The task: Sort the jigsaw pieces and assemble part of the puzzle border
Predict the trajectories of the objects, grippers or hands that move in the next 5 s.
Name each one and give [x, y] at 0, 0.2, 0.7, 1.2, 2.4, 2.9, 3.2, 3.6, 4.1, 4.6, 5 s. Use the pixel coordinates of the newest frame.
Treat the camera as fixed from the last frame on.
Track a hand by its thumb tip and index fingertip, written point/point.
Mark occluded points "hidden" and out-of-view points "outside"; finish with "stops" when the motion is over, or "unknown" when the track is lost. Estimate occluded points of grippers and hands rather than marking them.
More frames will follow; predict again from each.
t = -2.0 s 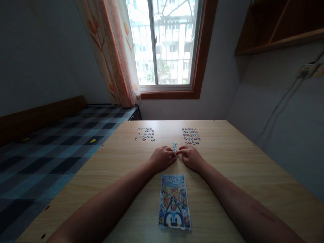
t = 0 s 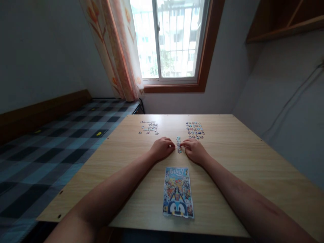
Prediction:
small blue-purple jigsaw piece: [155, 130] [155, 130] [155, 130] [155, 130] [155, 130] [155, 130] hidden hidden hidden [170, 145] [170, 146]
left hand: [174, 147]/[175, 148] [173, 148]/[174, 149] [173, 147]/[174, 148] [172, 147]/[173, 148] [171, 147]/[173, 149] [159, 137]/[160, 136] [158, 136]/[154, 131] [167, 141]/[168, 139] [168, 144]/[170, 146] [168, 147]/[170, 144] [169, 145]/[167, 147]

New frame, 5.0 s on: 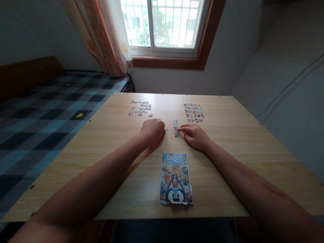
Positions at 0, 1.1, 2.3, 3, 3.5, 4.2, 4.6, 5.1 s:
small blue-purple jigsaw piece: [166, 130] [174, 134] [175, 136] [177, 132] stops
left hand: [164, 129]/[161, 131] [174, 137]/[174, 138] [172, 134]/[172, 133] [173, 136]/[173, 127] [173, 131]/[171, 120] [174, 128]/[171, 119] [176, 130]/[173, 120] [177, 130]/[174, 120]
right hand: [185, 133]/[177, 132] [185, 134]/[176, 133] [180, 134]/[177, 129] [178, 139]/[177, 127] [178, 137]/[177, 126] [186, 131]/[180, 126] [189, 132]/[180, 127] [191, 131]/[182, 127]

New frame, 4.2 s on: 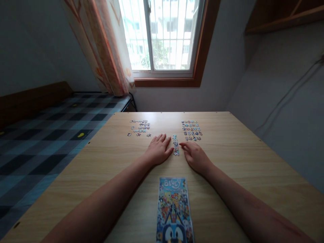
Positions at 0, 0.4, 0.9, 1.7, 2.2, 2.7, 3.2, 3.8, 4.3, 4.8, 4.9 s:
left hand: [174, 148]/[171, 138] [176, 150]/[173, 139] [177, 150]/[173, 139] [169, 140]/[167, 150] [169, 145]/[163, 155] [164, 147]/[161, 152] [163, 149]/[163, 153] [161, 146]/[161, 147] [159, 149]/[162, 149] [161, 151]/[164, 152] [160, 150]/[163, 151]
right hand: [186, 152]/[179, 146] [189, 152]/[180, 147] [190, 151]/[181, 148] [198, 152]/[193, 154] [198, 151]/[193, 154] [194, 152]/[188, 154] [191, 152]/[186, 156] stops

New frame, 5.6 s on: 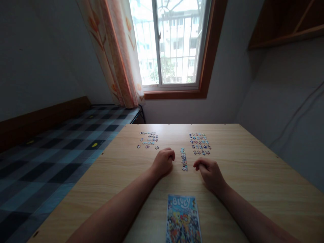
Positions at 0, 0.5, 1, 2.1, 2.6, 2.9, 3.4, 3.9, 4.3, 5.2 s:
left hand: [169, 159]/[173, 162] [171, 159]/[176, 163] [173, 158]/[177, 163] [174, 160]/[177, 166] [172, 163]/[176, 168] [171, 164]/[175, 167] [171, 165]/[174, 168] [170, 164]/[173, 166] [170, 165]/[174, 167] [157, 149]/[158, 146]
right hand: [200, 167]/[195, 169] [198, 166]/[192, 168] [201, 165]/[194, 167] [202, 167]/[196, 169] [201, 166]/[197, 169] [201, 166]/[198, 169] [203, 164]/[200, 167] [205, 165]/[201, 167] [205, 166]/[201, 168] [201, 164]/[197, 167]

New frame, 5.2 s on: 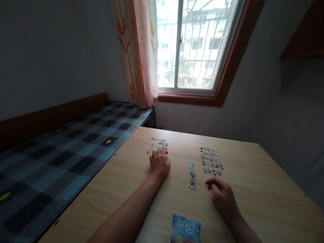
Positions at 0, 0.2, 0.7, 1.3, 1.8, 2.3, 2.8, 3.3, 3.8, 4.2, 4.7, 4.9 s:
small pink-purple jigsaw piece: hidden hidden hidden hidden hidden hidden [195, 182] [196, 184] [195, 189] stops
left hand: [166, 159]/[167, 155] [160, 157]/[158, 152] [157, 157]/[156, 156] [162, 162]/[160, 162] [162, 163]/[165, 162] [186, 172]/[189, 169] [194, 181]/[197, 176] [193, 184]/[195, 176] [194, 188]/[191, 182] [194, 184]/[193, 182] [189, 184]/[195, 184] [189, 185]/[195, 184]
right hand: [211, 185]/[207, 187] [212, 185]/[207, 185] [211, 184]/[204, 183] [211, 182]/[204, 181] [211, 182]/[204, 181] [210, 182]/[204, 182] [210, 187]/[202, 185] [200, 189]/[196, 184] [198, 190]/[194, 186] [200, 190]/[197, 189] [198, 192]/[197, 191] [197, 191]/[196, 190]

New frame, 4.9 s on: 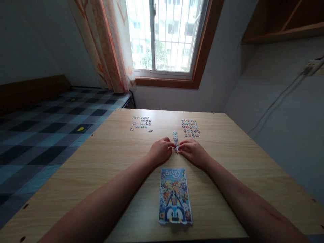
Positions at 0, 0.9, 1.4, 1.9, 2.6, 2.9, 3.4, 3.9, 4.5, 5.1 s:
small dark multicolored jigsaw piece: [150, 131] [150, 131] [150, 131] [147, 131] [141, 131] [138, 131] [135, 131] hidden hidden [137, 129]
left hand: [171, 149]/[176, 148] [171, 149]/[176, 147] [170, 149]/[177, 148] [154, 137]/[154, 134] [154, 139]/[148, 136] [143, 138]/[139, 138] [138, 136]/[136, 133] [153, 136]/[152, 137] [155, 122]/[151, 122] [167, 143]/[170, 145]
right hand: [179, 152]/[178, 151] [181, 147]/[178, 148] [183, 146]/[181, 149] [183, 146]/[181, 150] [183, 146]/[181, 150] [183, 146]/[181, 150] [182, 146]/[181, 150] [182, 145]/[181, 150] [182, 143]/[180, 147] [183, 143]/[181, 146]

